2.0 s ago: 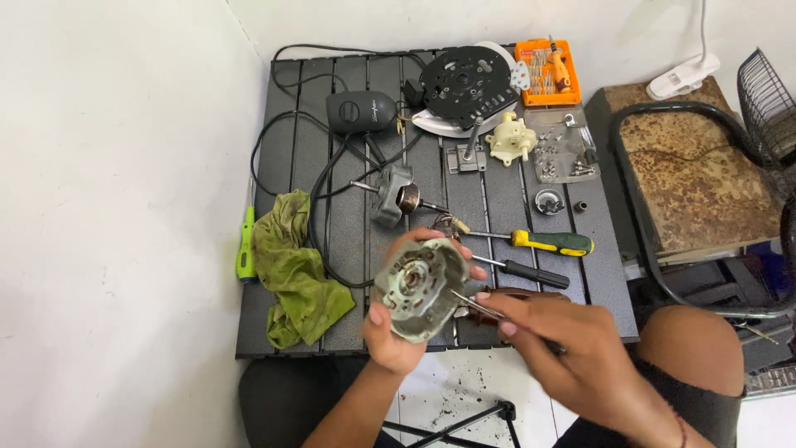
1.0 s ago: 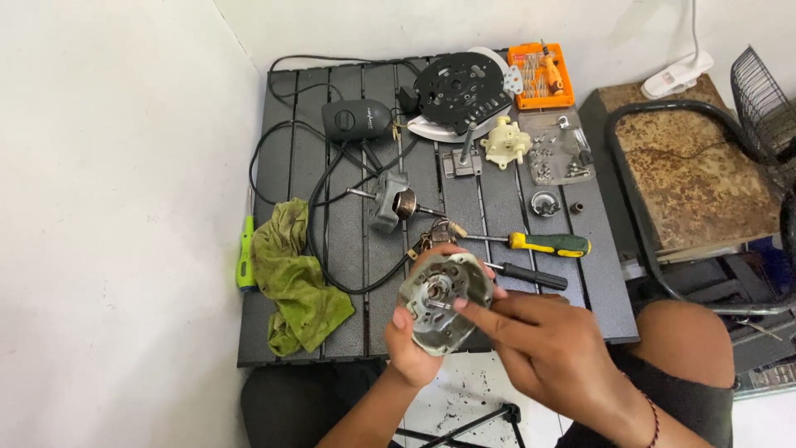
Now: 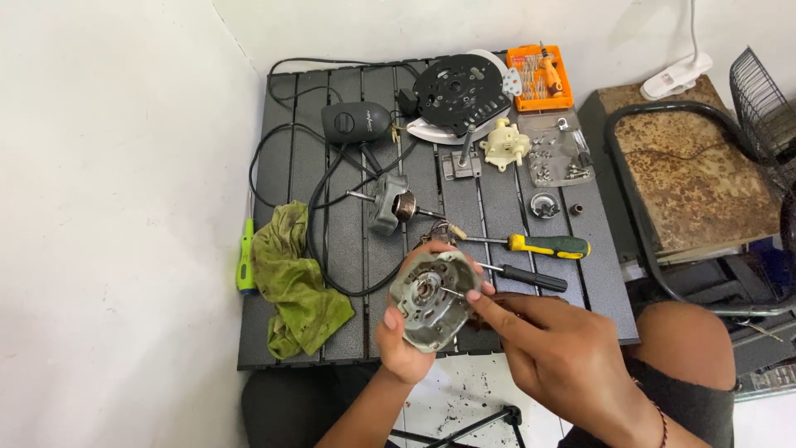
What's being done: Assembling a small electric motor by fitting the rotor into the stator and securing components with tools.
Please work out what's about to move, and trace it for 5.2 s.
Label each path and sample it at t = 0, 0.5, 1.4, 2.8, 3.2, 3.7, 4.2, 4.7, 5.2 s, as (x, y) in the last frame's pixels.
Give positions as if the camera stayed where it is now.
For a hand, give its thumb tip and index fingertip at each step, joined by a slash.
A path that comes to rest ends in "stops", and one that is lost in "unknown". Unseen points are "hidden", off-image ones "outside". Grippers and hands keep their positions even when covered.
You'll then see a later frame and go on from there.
gray metal motor end housing: (434, 300) (436, 300) (433, 273) (414, 262) (475, 290) (515, 195) (506, 195) stops
slim silver scraping tool: (471, 297) (475, 304) (498, 291) (493, 293) (513, 282) (555, 191) (574, 197) (606, 203) (564, 239)
small round metal bushing: (576, 210) (576, 210) (576, 210) (576, 210) (576, 210) (576, 210) (576, 210) (576, 210) (532, 247)
left hand: (394, 315)/(451, 256) (397, 318)/(454, 255) (401, 308)/(430, 234) (365, 283)/(414, 227) (453, 337)/(469, 247) (442, 279)/(443, 251) (472, 304)/(467, 302) (495, 316)/(492, 319) (493, 300)/(486, 285)
right hand: (517, 322)/(473, 298) (514, 328)/(465, 306) (516, 311)/(502, 289) (498, 302)/(484, 288) (483, 290)/(492, 308) (537, 202)/(549, 230) (550, 193)/(551, 217) (577, 218)/(585, 208) (549, 254)/(528, 253)

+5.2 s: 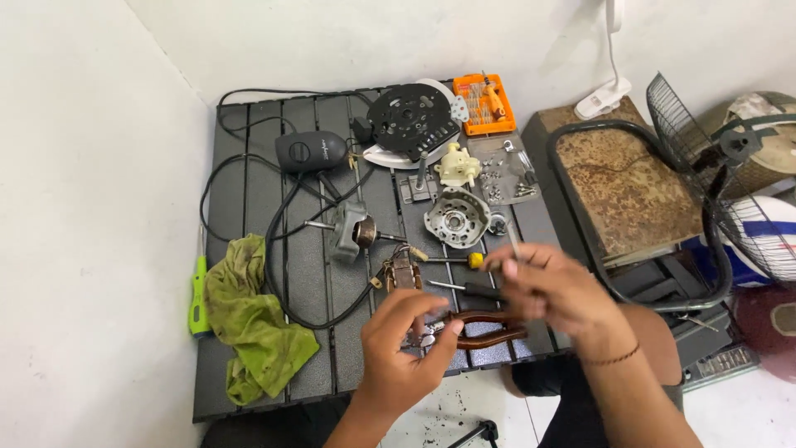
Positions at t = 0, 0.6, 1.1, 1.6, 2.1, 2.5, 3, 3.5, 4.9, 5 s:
slim silver scraping tool: (517, 255) (474, 293) (481, 310) (475, 319) (483, 316) (487, 317) (480, 321) (483, 319) (538, 213) (533, 212)
small round metal bushing: (489, 265) (451, 314) (422, 310) (437, 310) (438, 308) (431, 304) (441, 310) (443, 307) (523, 219) (521, 219)
left hand: (456, 322)/(448, 307) (451, 323)/(440, 309) (419, 324)/(428, 309) (442, 318)/(437, 302) (441, 316)/(439, 302) (432, 311)/(430, 297) (442, 317)/(439, 304) (442, 314)/(441, 302) (457, 325)/(458, 304) (458, 326)/(458, 306)
right hand: (505, 270)/(486, 271) (462, 320)/(450, 309) (491, 331)/(484, 306) (495, 334)/(479, 313) (506, 327)/(487, 313) (510, 328)/(493, 314) (490, 336)/(479, 313) (496, 326)/(480, 321) (532, 228)/(534, 217) (524, 226)/(520, 207)

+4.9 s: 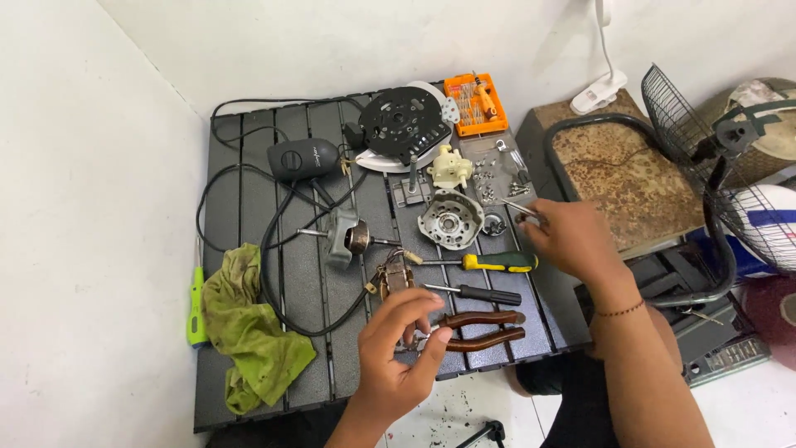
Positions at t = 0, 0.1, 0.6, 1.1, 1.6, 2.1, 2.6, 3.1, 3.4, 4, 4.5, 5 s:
slim silver scraping tool: (530, 213) (525, 212) (531, 204) (516, 211) (523, 214) (502, 298) (499, 304) (470, 319) (471, 319) (471, 338) (473, 335) (470, 332)
dark star-shaped spring clip: (494, 225) (494, 225) (494, 225) (494, 225) (494, 226) (452, 326) (447, 325) (417, 305) (418, 309) (423, 315) (419, 314) (423, 320)
left hand: (445, 329)/(445, 309) (445, 330)/(445, 310) (445, 330)/(446, 313) (444, 331)/(445, 312) (444, 330)/(444, 311) (439, 322)/(443, 329) (436, 331)/(438, 342) (413, 314)/(412, 333) (415, 317)/(412, 334) (416, 321)/(416, 334) (415, 321)/(419, 332) (419, 323)/(422, 330)
right hand: (524, 228)/(526, 216) (516, 226)/(512, 207) (527, 218)/(538, 220) (496, 217)/(543, 233) (499, 222)/(509, 240) (466, 315)/(477, 332) (460, 321)/(469, 337) (481, 325)/(476, 321) (482, 326)/(482, 322) (483, 344)/(489, 336) (485, 342)/(482, 328) (484, 339)/(481, 324)

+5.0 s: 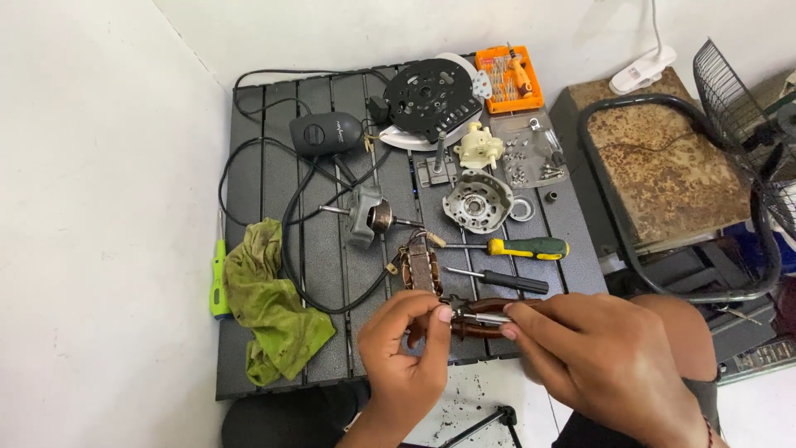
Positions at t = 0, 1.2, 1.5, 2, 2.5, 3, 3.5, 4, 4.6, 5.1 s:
slim silver scraping tool: (498, 320) (488, 334) (489, 343) (519, 298) (516, 293) (487, 295) (476, 306) (472, 324) (463, 327) (475, 311)
dark star-shaped spring clip: (454, 306) (441, 321) (445, 324) (477, 331) (493, 324) (437, 284) (427, 293) (428, 294) stops
left hand: (445, 308)/(447, 316) (452, 339)/(453, 336) (457, 331)/(457, 338) (483, 342)/(481, 349) (479, 325)/(478, 336) (427, 294)/(434, 298) (420, 294)/(427, 301) (419, 297)/(424, 301) (425, 298)/(424, 302) (422, 302)/(429, 308)
right hand: (512, 329)/(510, 313) (497, 341)/(497, 330) (498, 345)/(496, 342) (486, 323)/(482, 326) (498, 315)/(511, 330) (493, 308)/(469, 288) (484, 316)/(464, 298) (482, 331)/(462, 320) (472, 338)/(458, 332) (487, 321)/(466, 307)

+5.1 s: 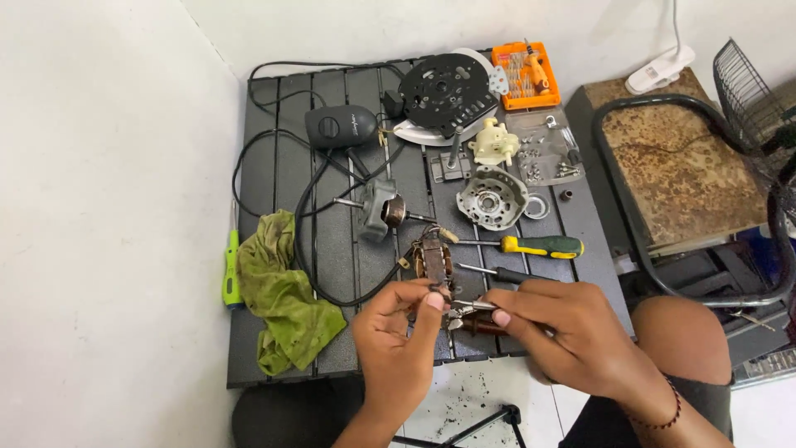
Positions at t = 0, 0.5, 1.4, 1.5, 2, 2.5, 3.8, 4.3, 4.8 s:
slim silver scraping tool: (488, 306) (481, 326) (498, 306) (496, 313) (487, 302) (494, 294) (529, 293) (530, 300) (579, 277)
dark star-shaped spring clip: (442, 294) (444, 293) (454, 291) (451, 286) (444, 273) (459, 273) (481, 282) (485, 287) (536, 230)
left hand: (435, 295)/(441, 302) (435, 294)/(442, 303) (451, 296)/(454, 305) (448, 294)/(452, 301) (438, 289)/(443, 298) (446, 294)/(447, 301) (461, 296)/(465, 305) (464, 300)/(467, 305) (456, 301)/(466, 323)
right hand: (500, 316)/(478, 302) (490, 334)/(471, 322) (509, 313)/(490, 299) (505, 321)/(484, 309) (494, 305)/(473, 302) (506, 298)/(482, 291) (498, 289)/(497, 282) (489, 305)/(494, 291) (538, 259)/(532, 266)

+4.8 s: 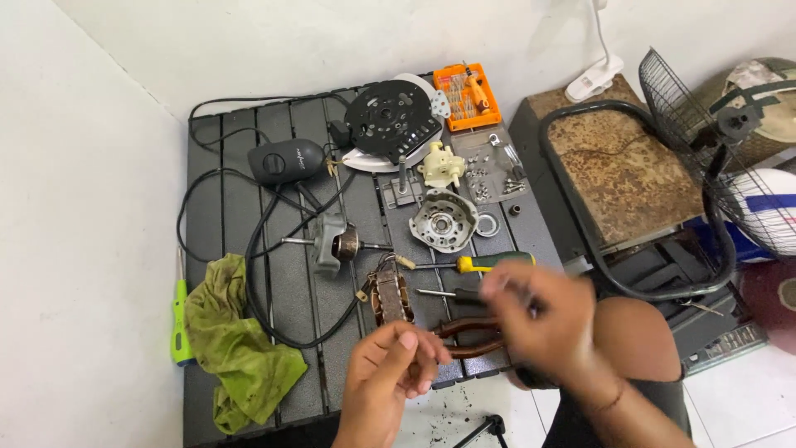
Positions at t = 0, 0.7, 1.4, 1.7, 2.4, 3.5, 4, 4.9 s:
slim silver scraping tool: (530, 300) (554, 190) (558, 188) (558, 189) (516, 206) (512, 303) (464, 365) (483, 362)
dark star-shaped spring clip: (480, 261) (522, 206) (520, 209) (520, 209) hidden (514, 221) stops
silver retaining ring cap: (486, 225) (486, 225) (486, 225) (486, 225) (486, 225) (449, 342) (435, 370) (443, 373)
left hand: (413, 336)/(425, 357) (447, 352)/(446, 352) (449, 364)/(449, 359) (448, 362)/(446, 360) (458, 370)/(454, 365) (465, 374)/(446, 318) (409, 389)/(459, 345) (421, 392)/(464, 348)
right hand: (490, 285)/(485, 292) (528, 206)/(542, 217) (525, 204)/(539, 217) (524, 203)/(537, 219) (501, 214)/(503, 216) (460, 324)/(473, 340) (479, 376)/(482, 361) (494, 368)/(498, 355)

